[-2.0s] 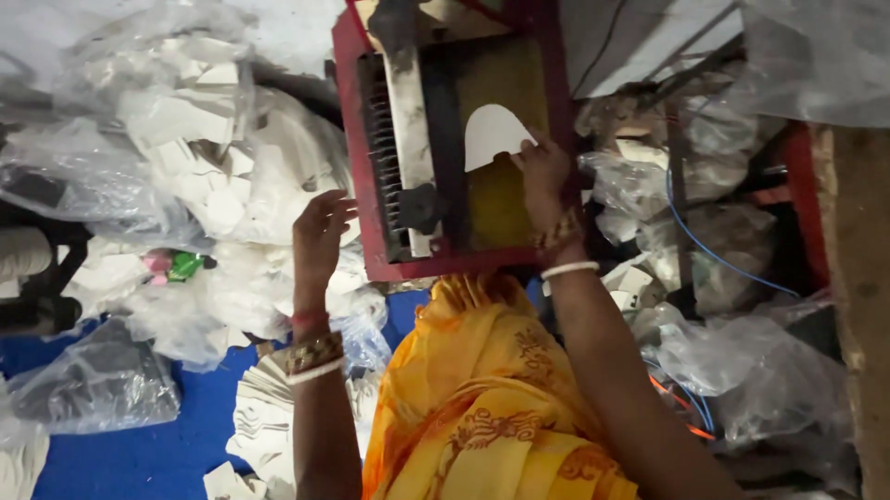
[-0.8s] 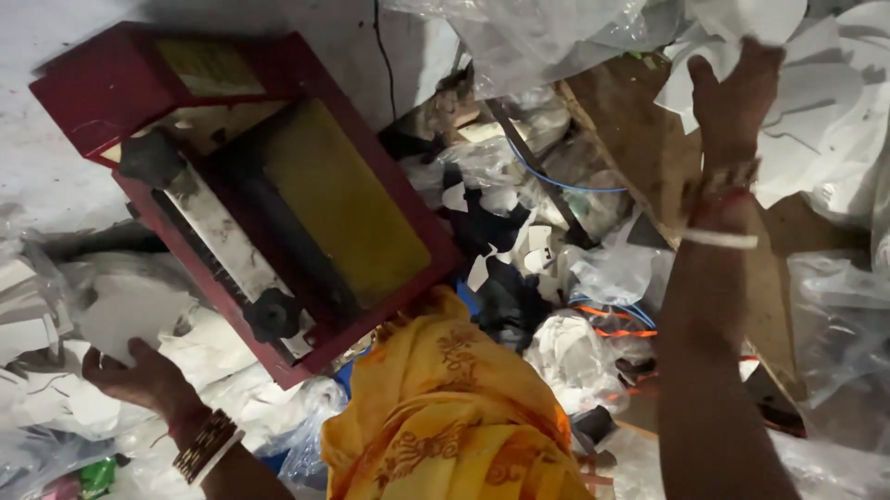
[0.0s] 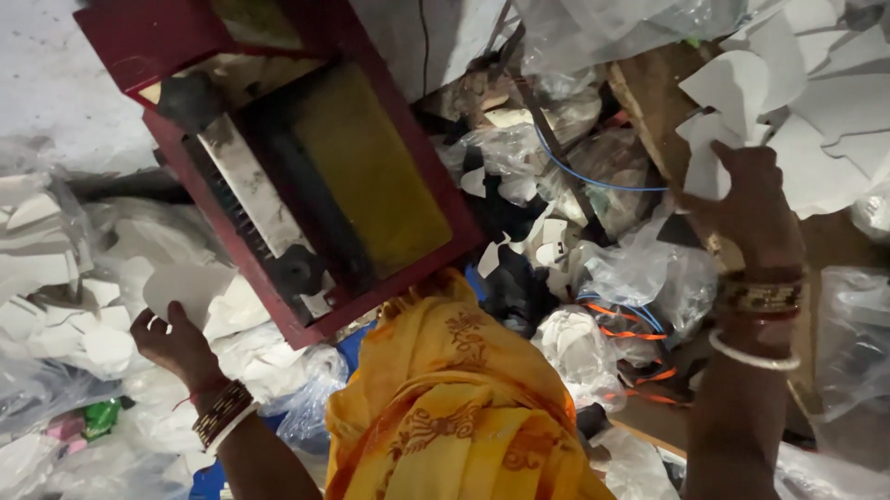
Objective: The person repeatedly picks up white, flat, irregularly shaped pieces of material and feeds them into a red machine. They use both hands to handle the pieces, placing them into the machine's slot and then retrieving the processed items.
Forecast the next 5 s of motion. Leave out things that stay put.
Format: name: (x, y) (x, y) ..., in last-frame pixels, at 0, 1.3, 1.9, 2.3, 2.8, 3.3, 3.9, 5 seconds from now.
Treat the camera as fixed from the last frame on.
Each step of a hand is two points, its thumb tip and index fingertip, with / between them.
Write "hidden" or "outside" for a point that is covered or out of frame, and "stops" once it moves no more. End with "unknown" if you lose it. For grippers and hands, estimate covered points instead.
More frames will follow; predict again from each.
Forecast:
white flat cut piece: (709, 156) (256, 218) hidden hidden hidden hidden hidden hidden
white flat cut piece: hidden hidden (731, 78) (495, 95) (293, 173) (217, 213) hidden hidden
white flat cut piece: hidden (708, 131) (708, 131) (708, 131) (708, 131) (708, 131) (683, 139) (242, 213)
left hand: (173, 306)/(153, 308) (256, 229)/(226, 223) (174, 273)/(125, 269) (176, 315)/(166, 296) (229, 239)/(205, 222) (206, 222)/(208, 230) (134, 294)/(128, 265) (246, 223)/(226, 222)
right hand: (677, 197)/(717, 141) (509, 131)/(512, 112) (752, 85)/(787, 78) (525, 119)/(535, 116) (344, 170)/(347, 146) (694, 151)/(721, 135) (685, 148)/(727, 118) (415, 141)/(414, 121)

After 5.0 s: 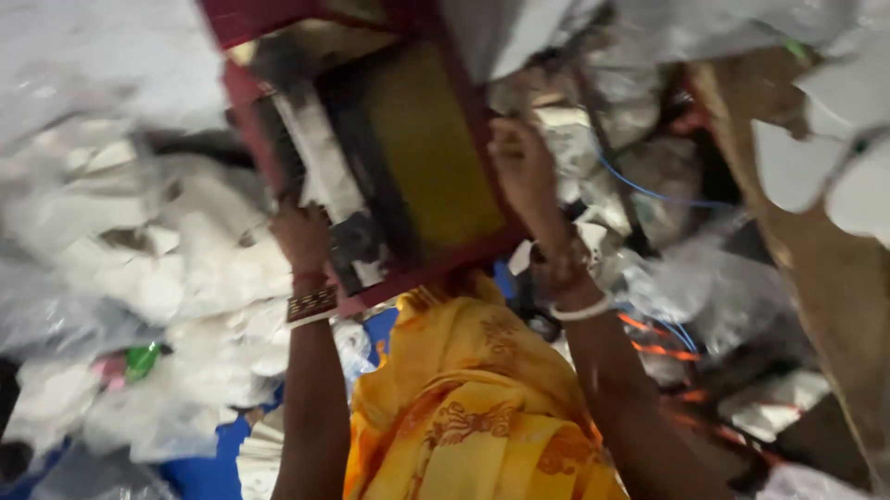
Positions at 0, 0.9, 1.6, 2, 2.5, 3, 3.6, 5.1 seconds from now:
white flat cut piece: (793, 164) (671, 120) (355, 168) (286, 201) hidden hidden hidden hidden
white flat cut piece: hidden hidden hidden hidden (779, 134) (751, 133) (800, 162) (293, 180)
left hand: (315, 204)/(295, 201) (209, 275)/(162, 273) (291, 213)/(264, 203) (275, 212)/(253, 205) (237, 245)/(226, 217) (240, 248)/(247, 235) (247, 247)/(252, 236) (288, 184)/(266, 179)
right hand: (500, 145)/(502, 126) (672, 152)/(684, 132) (480, 150)/(482, 132) (839, 102)/(860, 89) (829, 141)/(846, 125) (722, 174)/(775, 118) (810, 140)/(832, 120) (755, 134)/(798, 116)

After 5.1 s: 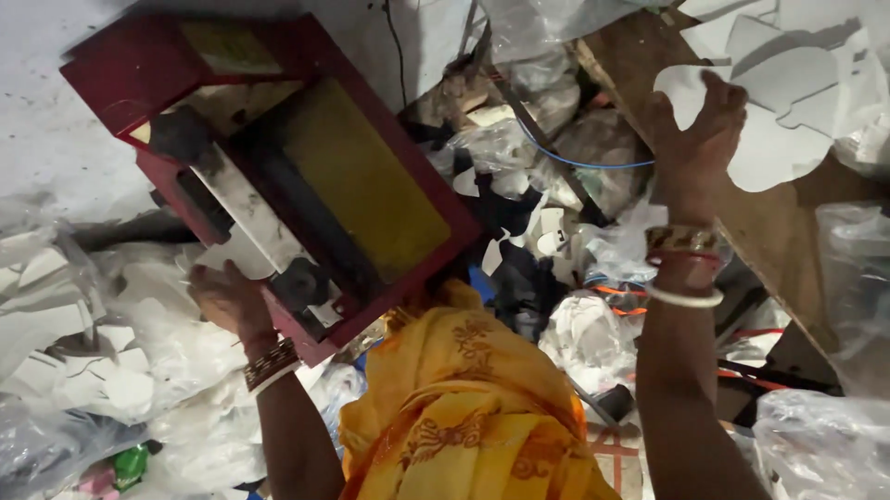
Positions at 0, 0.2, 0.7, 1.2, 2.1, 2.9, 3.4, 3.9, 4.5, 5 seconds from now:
white flat cut piece: (686, 92) (659, 111) (421, 152) (313, 201) (313, 201) (271, 256) (213, 272) (158, 303) hidden hidden
white flat cut piece: hidden hidden hidden hidden hidden hidden hidden (751, 116) (728, 91) (336, 188)
left hand: (230, 263)/(205, 264) (214, 266)/(192, 262) (174, 346)/(166, 327) (226, 295)/(210, 287) (254, 276)/(240, 276) (254, 271)/(250, 250) (219, 290)/(198, 287) (135, 356)/(134, 331) (170, 338)/(169, 319) (234, 292)/(228, 278)
right hand: (659, 105)/(692, 80) (625, 130)/(672, 96) (451, 158)/(435, 143) (357, 190)/(330, 177) (622, 152)/(616, 143) (439, 228)/(428, 217) (418, 235)/(407, 220) (742, 128)/(771, 105) (742, 117)/(781, 94) (354, 186)/(359, 163)

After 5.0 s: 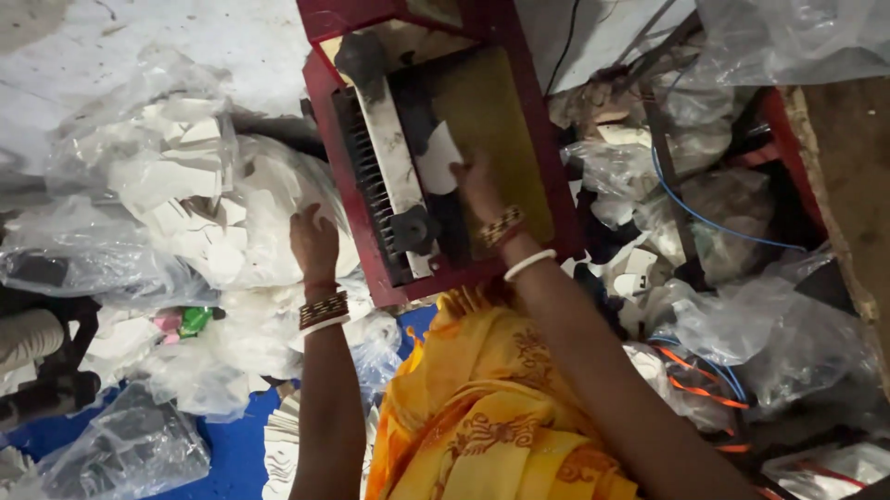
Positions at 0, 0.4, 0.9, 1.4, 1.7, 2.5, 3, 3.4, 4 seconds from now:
white flat cut piece: (439, 160) (350, 184) (335, 187) hidden hidden hidden hidden hidden hidden
white flat cut piece: hidden hidden hidden (681, 155) (485, 157) (352, 186) hidden hidden hidden
white flat cut piece: hidden hidden hidden hidden hidden hidden outside (708, 126) (438, 150)
left hand: (319, 217)/(318, 204) (348, 198)/(335, 200) (317, 200)/(304, 184) (283, 236)/(284, 221) (290, 224)/(295, 214) (341, 189)/(319, 183) (315, 214)/(271, 190) (306, 230)/(311, 216) (354, 191)/(340, 180)
right hand: (457, 164)/(469, 145) (623, 180)/(634, 159) outside (724, 188)/(729, 179) (512, 146)/(513, 138) outside outside (695, 181)/(716, 171) (476, 147)/(481, 120)

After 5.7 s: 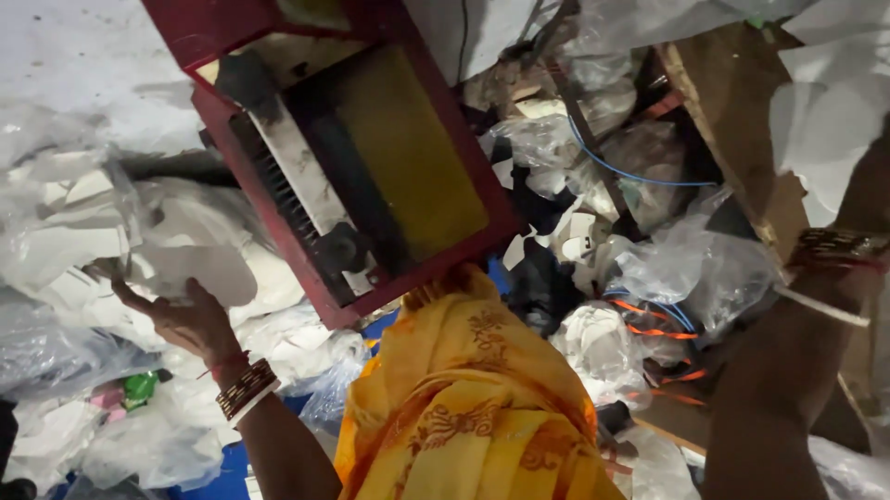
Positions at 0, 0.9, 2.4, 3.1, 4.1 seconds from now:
white flat cut piece: (823, 139) (348, 163) hidden hidden hidden
white flat cut piece: hidden hidden (490, 111) (259, 209) hidden
left hand: (189, 284)/(137, 277) (274, 225)/(257, 218) (216, 261)/(218, 253) (266, 216)/(243, 217) (202, 269)/(135, 262)
right hand: (851, 134)/(875, 115) (380, 171)/(381, 155) (506, 133)/(502, 119) (469, 144)/(471, 122) (829, 182)/(874, 172)

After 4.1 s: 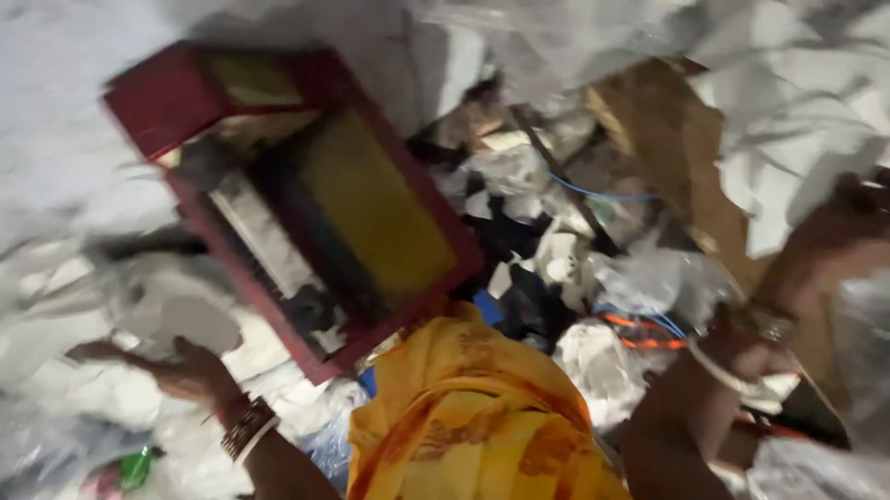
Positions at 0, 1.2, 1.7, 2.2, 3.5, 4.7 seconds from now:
white flat cut piece: (786, 194) (241, 274) hidden hidden hidden hidden
white flat cut piece: hidden hidden (794, 187) (369, 161) hidden hidden
white flat cut piece: hidden hidden hidden hidden (782, 148) (269, 232)
left hand: (183, 340)/(111, 345) (236, 274)/(206, 280) (193, 308)/(118, 309) (199, 329)/(198, 314) (211, 276)/(178, 265) (274, 234)/(246, 235)
right hand: (794, 182)/(836, 167) (725, 177)/(742, 163) (834, 198)/(859, 181) (404, 178)/(390, 171) (774, 164)/(829, 157) (527, 145)/(527, 125)

